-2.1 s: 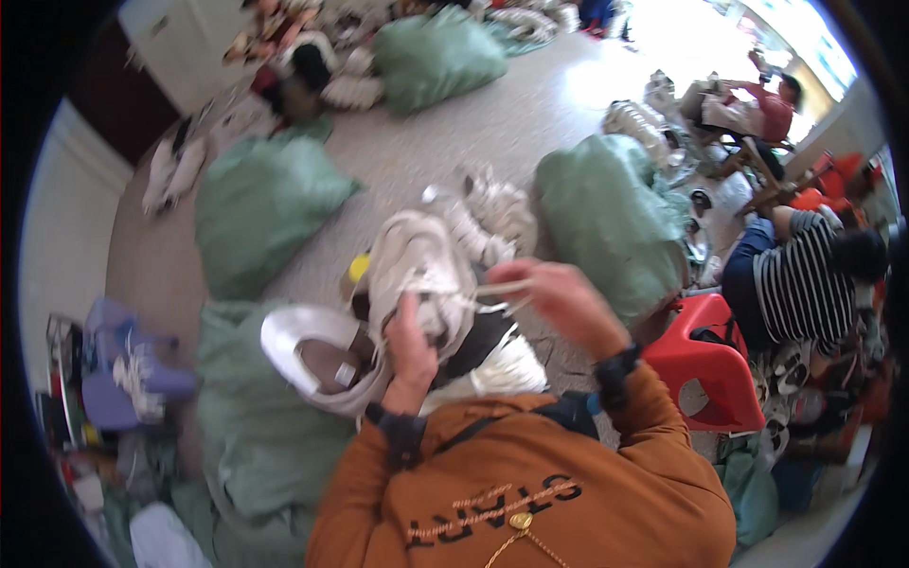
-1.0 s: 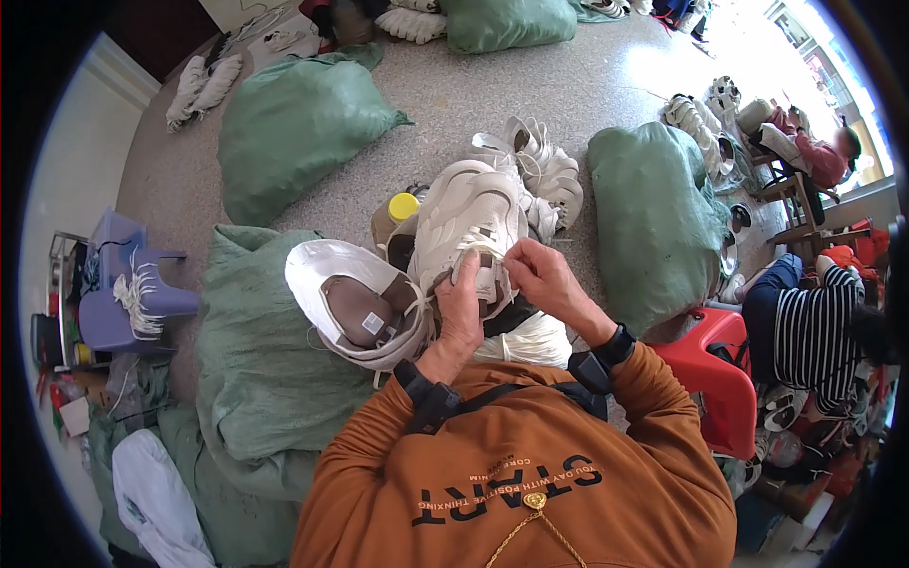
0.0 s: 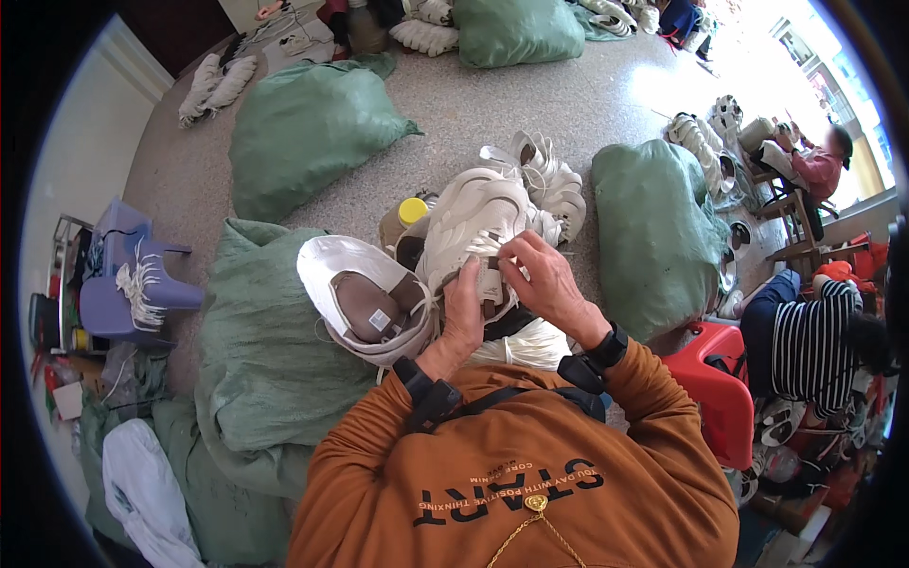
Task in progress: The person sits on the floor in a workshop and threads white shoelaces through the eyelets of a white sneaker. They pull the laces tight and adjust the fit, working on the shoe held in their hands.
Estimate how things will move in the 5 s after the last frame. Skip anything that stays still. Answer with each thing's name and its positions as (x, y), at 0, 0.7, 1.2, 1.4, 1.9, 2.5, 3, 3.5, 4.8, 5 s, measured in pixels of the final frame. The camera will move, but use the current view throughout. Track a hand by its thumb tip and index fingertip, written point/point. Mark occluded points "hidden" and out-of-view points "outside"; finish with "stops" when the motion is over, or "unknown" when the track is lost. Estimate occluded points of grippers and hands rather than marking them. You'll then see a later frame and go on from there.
white shoelace: (484, 247) (479, 257) (481, 261) (433, 257) (463, 263) (473, 262) (485, 256) (486, 256) (489, 254) (494, 256)
left hand: (471, 260)/(486, 252) (473, 257)/(487, 249) (484, 268)/(494, 260) (486, 274)/(488, 265) (492, 276)/(493, 260) (487, 277)/(485, 258) (484, 279)/(487, 264) (486, 276)/(488, 261) (485, 263)/(478, 257) (487, 263)/(479, 259)
right hand: (504, 266)/(506, 260) (490, 258)/(499, 253) (458, 223)/(468, 223) (273, 117)/(289, 134) (487, 247)/(490, 242) (468, 251)/(476, 245) (505, 286)/(516, 258) (509, 267)/(509, 253) (510, 289)/(506, 278) (516, 291)/(514, 287)

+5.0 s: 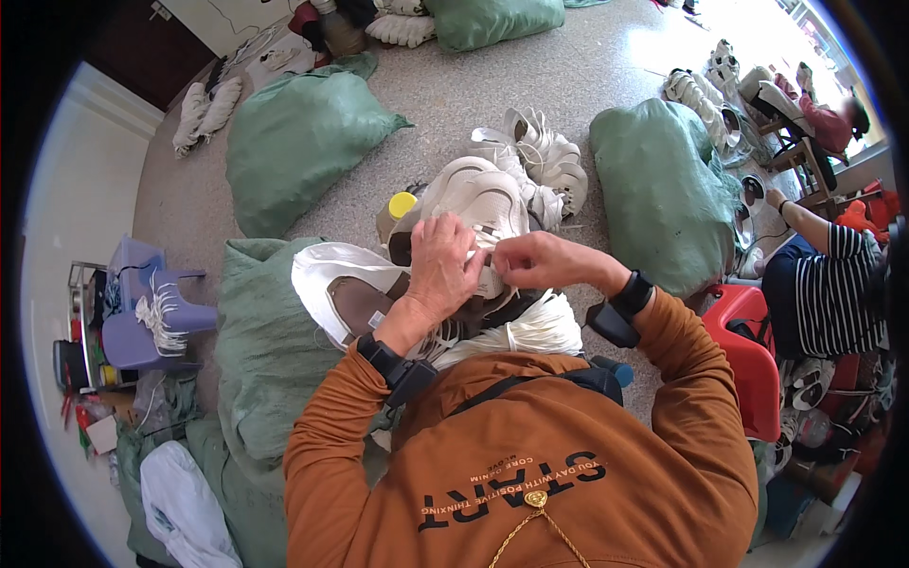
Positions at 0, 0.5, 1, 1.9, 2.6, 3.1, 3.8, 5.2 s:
white shoelace: (483, 243) (478, 247) (475, 242) (483, 252) (461, 256) (486, 258) (458, 261) (448, 278)
left hand: (478, 252)/(468, 248) (451, 252)/(442, 254) (445, 252)/(437, 251) (481, 266)/(478, 256) (486, 262)/(494, 257) (487, 265)/(491, 256) (489, 262)/(486, 248) (483, 266)/(481, 249)
right hand: (510, 276)/(508, 273) (513, 279)/(520, 259) (505, 280)/(499, 242) (511, 273)/(516, 273) (491, 257)/(503, 264) (542, 281)/(545, 287) (495, 252)/(493, 244) (490, 263)/(493, 255)

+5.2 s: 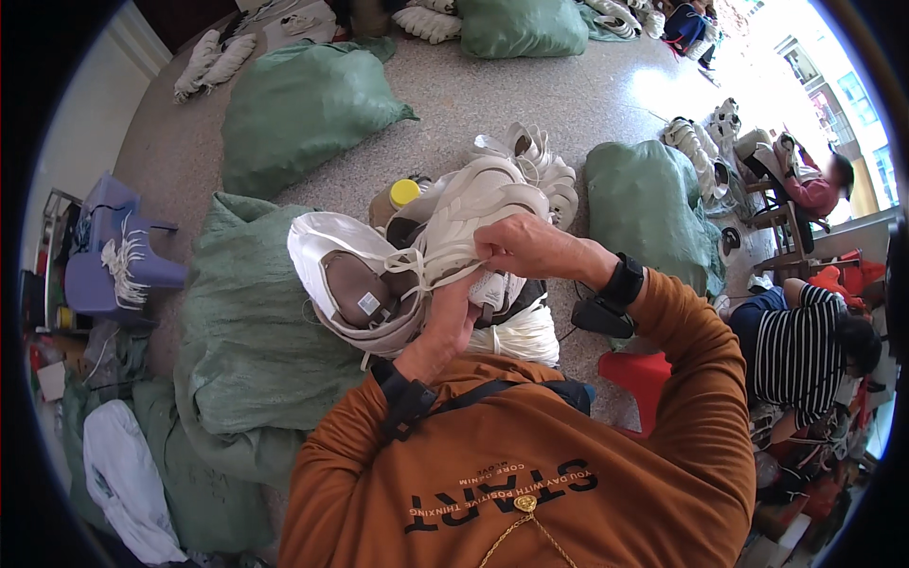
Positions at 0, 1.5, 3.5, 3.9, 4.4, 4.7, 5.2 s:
white shoelace: (447, 270) (485, 263) (498, 259) (494, 261) (487, 253) stops
left hand: (482, 264)/(480, 248) (470, 306)/(475, 309) (367, 234)/(365, 236) (454, 253)/(454, 247) (461, 252)/(457, 246) (491, 300)/(490, 284) (490, 286)/(496, 274)
right hand: (492, 262)/(495, 254) (536, 288)/(536, 281) (739, 266)/(731, 262) (621, 265)/(612, 259) (516, 285)/(515, 286) (517, 281)/(519, 280) (511, 290)/(518, 282)

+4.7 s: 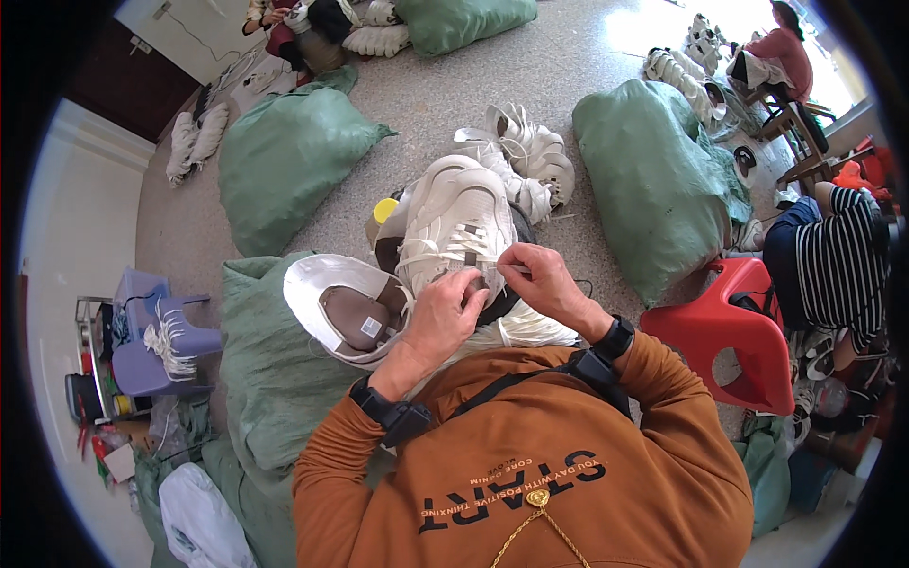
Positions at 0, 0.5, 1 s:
white sneaker: (460, 231) (460, 230) (442, 218)
white shoelace: (469, 248) (469, 248) (445, 223)
left hand: (483, 294)/(479, 278) (479, 280)/(485, 266) (450, 244)/(455, 233)
right hand: (506, 268)/(508, 266) (503, 278)/(507, 269) (465, 250)/(471, 232)

